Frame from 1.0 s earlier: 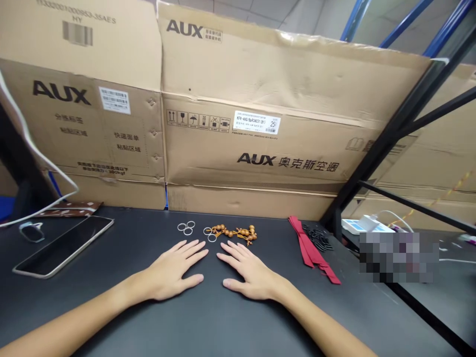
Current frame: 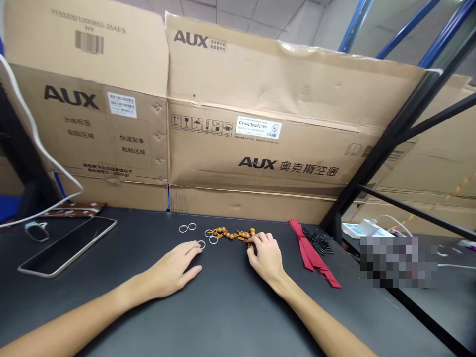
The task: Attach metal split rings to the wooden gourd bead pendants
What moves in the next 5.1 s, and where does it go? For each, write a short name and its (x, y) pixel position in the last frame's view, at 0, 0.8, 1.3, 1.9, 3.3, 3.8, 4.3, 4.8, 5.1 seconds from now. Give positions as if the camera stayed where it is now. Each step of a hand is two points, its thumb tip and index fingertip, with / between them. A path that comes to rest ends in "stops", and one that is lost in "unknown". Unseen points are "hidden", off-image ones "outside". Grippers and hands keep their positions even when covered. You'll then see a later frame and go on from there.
metal split ring: (201, 244) (205, 250) (203, 257) (203, 258) hidden hidden (213, 269) (210, 267) (206, 262)
wooden gourd bead pendant: (248, 239) (241, 252) (239, 256) (235, 258) hidden hidden (219, 270) (225, 265) (223, 264)
left hand: (200, 268)/(203, 253) (200, 268)/(206, 255) (201, 261)/(205, 265) (200, 256)/(198, 266) (215, 264)/(210, 276) (216, 265)/(209, 277) (214, 266)/(209, 277) (207, 271)/(208, 272) (206, 272)/(204, 266)
right hand: (253, 245)/(248, 244) (242, 251)/(237, 249) (238, 252)/(234, 254) (235, 258)/(231, 257) (218, 268)/(220, 269) (218, 267)/(221, 270) (219, 268)/(222, 271) (225, 270)/(226, 265) (226, 272)/(224, 267)

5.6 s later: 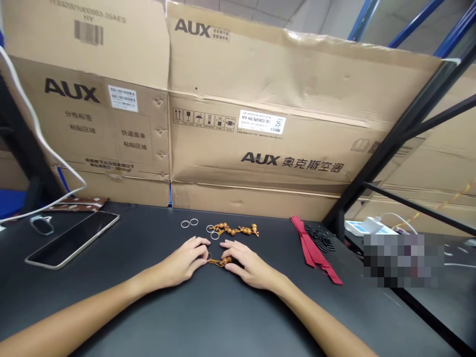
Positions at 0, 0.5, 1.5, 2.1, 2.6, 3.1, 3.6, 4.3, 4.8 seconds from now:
metal split ring: (207, 257) (206, 259) (205, 257) (204, 261) (204, 259) (207, 260) (209, 255) (208, 235) (208, 228)
wooden gourd bead pendant: (223, 261) (225, 262) (220, 267) (219, 271) (222, 263) (224, 256) (223, 256) (222, 234) (223, 228)
left hand: (207, 257)/(206, 266) (205, 265)/(203, 266) (204, 261)/(202, 266) (205, 265)/(204, 266) (204, 261)/(202, 268) (204, 261)/(205, 268) (206, 268)/(211, 267) (207, 262)/(212, 248) (206, 266)/(214, 242)
right hand: (227, 266)/(222, 262) (231, 261)/(227, 261) (223, 269)/(220, 269) (222, 274)/(219, 273) (226, 265)/(224, 265) (229, 257)/(228, 257) (233, 262)/(226, 262) (223, 268)/(218, 253) (222, 266)/(219, 241)

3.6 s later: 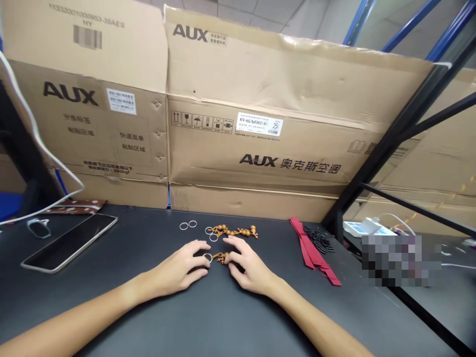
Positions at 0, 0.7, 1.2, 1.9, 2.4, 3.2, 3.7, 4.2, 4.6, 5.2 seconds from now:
metal split ring: (207, 258) (207, 238) (207, 230) stops
metal split ring: (184, 226) (184, 226) (184, 226) (184, 226) (184, 226) (202, 246) (204, 252) (201, 253) (207, 262) (208, 264)
wooden gourd bead pendant: (222, 258) (221, 237) (223, 230) stops
wooden gourd bead pendant: (243, 232) (243, 232) (243, 232) (243, 232) (243, 231) (230, 253) (227, 255) (223, 258) (219, 266) (219, 264)
left hand: (204, 270)/(210, 270) (206, 264)/(211, 250) (205, 269)/(213, 245) (203, 284)/(213, 253) (198, 251)/(193, 235) (199, 258)/(204, 253) (200, 258)/(203, 259) (199, 251)/(198, 260) (207, 257)/(204, 268) (209, 261)/(206, 270)
right hand: (231, 264)/(225, 265) (222, 270)/(217, 256) (221, 268)/(218, 243) (229, 271)/(225, 246) (240, 245)/(240, 236) (237, 258)/(230, 251) (231, 258)/(230, 257) (227, 260)/(223, 259) (219, 269)/(219, 268) (217, 269)/(225, 268)

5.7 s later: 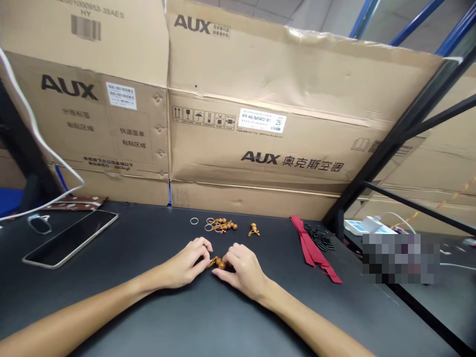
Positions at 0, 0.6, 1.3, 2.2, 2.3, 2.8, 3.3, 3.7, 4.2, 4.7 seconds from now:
right hand: (213, 270)/(225, 269) (212, 269)/(227, 271) (221, 262)/(216, 263) (224, 263)/(225, 260) stops

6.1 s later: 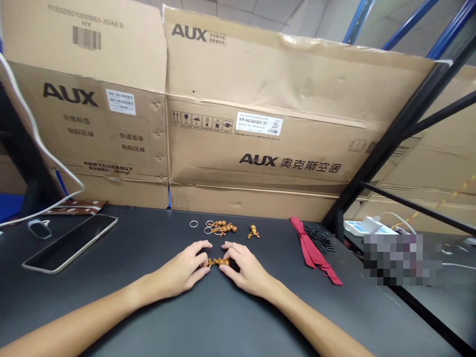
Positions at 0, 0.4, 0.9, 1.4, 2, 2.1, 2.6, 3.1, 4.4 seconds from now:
metal split ring: (207, 263) (214, 238) stops
metal split ring: (193, 223) (193, 223) (193, 223) (193, 223) (193, 223) (193, 223) (200, 242) (210, 261) (203, 261)
wooden gourd bead pendant: (220, 262) (225, 237) stops
wooden gourd bead pendant: (253, 231) (253, 231) (253, 231) (253, 231) (253, 231) (253, 229) (242, 240) (229, 254) (230, 266)
left hand: (207, 268)/(206, 272) (206, 257)/(209, 238) (201, 270)/(207, 243) (202, 281)/(210, 250) (200, 266)/(207, 246) (197, 255)/(201, 235) (196, 265)/(204, 247) (203, 276)/(211, 268) (202, 263)/(204, 270)
right hand: (223, 268)/(224, 264) (235, 244)/(231, 235) (227, 263)/(227, 244) (224, 268)/(226, 244) (233, 250)/(234, 247) (241, 243)/(238, 239) (231, 256)/(229, 249) (233, 256)/(228, 253) (230, 267)/(229, 270)

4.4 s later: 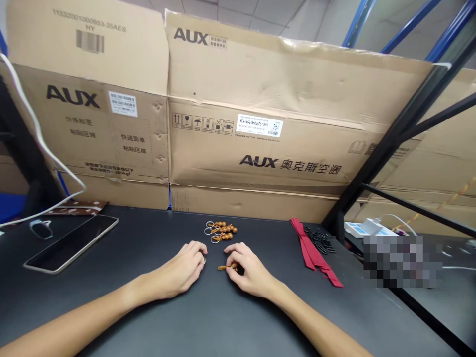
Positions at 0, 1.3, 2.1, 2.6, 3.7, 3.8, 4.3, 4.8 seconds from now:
metal split ring: (204, 262) (213, 269) (213, 267) (208, 262) (204, 259) stops
wooden gourd bead pendant: (230, 267) (226, 268) (226, 266) (226, 262) stops
left hand: (203, 264)/(204, 271) (212, 266)/(211, 278) (211, 266)/(210, 278) (207, 269)/(205, 266) (201, 260)/(206, 264) stops
right hand: (230, 269)/(229, 271) (220, 268)/(223, 273) (222, 267)/(224, 271) (226, 272)/(225, 262) (229, 264)/(225, 261) stops

